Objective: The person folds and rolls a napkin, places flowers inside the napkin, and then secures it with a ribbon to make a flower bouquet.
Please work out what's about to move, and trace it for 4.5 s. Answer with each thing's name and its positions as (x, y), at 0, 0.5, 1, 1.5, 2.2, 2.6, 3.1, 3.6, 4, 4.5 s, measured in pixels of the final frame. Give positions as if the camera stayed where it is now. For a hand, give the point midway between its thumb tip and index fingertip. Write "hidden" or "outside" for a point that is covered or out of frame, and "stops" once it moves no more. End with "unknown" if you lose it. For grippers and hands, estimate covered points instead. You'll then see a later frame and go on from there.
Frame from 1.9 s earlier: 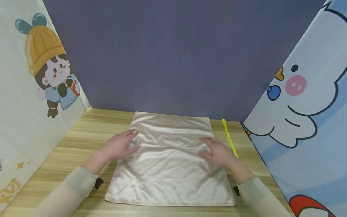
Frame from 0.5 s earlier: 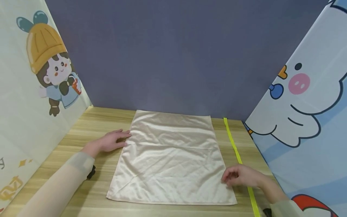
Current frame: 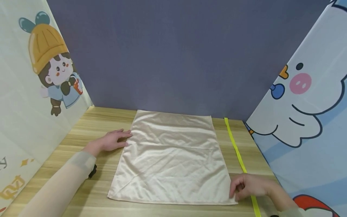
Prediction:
right hand: (237, 199) (234, 203) (235, 203) (234, 202) (233, 194) (230, 184) (228, 181) (226, 173) (222, 165) (219, 158)

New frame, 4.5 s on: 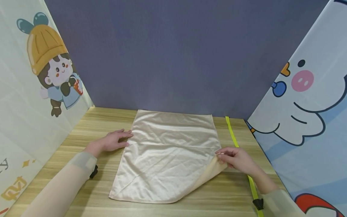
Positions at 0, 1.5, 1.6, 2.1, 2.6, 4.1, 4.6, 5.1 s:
peach satin napkin: (171, 155) (170, 154) (169, 154) (167, 153) (165, 151) (157, 148) (154, 146) (153, 145)
right hand: (220, 157) (198, 145) (196, 144) (190, 137) (181, 133) (160, 117) (157, 113) (154, 111)

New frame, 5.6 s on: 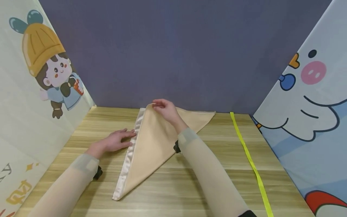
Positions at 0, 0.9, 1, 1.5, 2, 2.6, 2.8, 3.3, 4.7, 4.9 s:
left hand: (135, 139) (133, 131) (134, 134) (135, 141) (136, 141) (136, 142) (136, 143) (136, 144) (147, 121) (147, 120)
right hand: (154, 104) (146, 107) (146, 108) (152, 112) (169, 128) (180, 135) (180, 136) (183, 135) unknown

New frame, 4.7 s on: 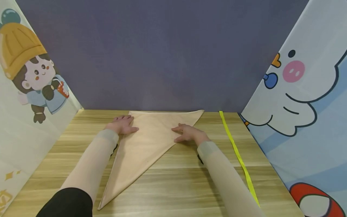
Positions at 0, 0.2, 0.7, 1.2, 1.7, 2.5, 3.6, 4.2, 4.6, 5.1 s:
left hand: (137, 122) (136, 122) (134, 120) (137, 126) (128, 140) (128, 147) (128, 150) stops

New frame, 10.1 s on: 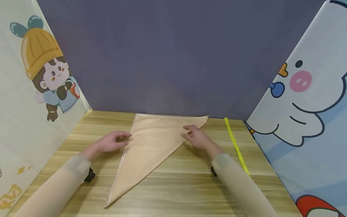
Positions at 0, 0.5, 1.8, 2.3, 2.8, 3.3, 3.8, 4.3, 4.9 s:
left hand: (130, 140) (123, 153) (112, 196) (108, 208) (109, 211) (111, 208) (114, 195) (117, 191) (118, 191)
right hand: (184, 131) (162, 155) (127, 193) (128, 194) (128, 194) (128, 193) (127, 193) (128, 191) (124, 197)

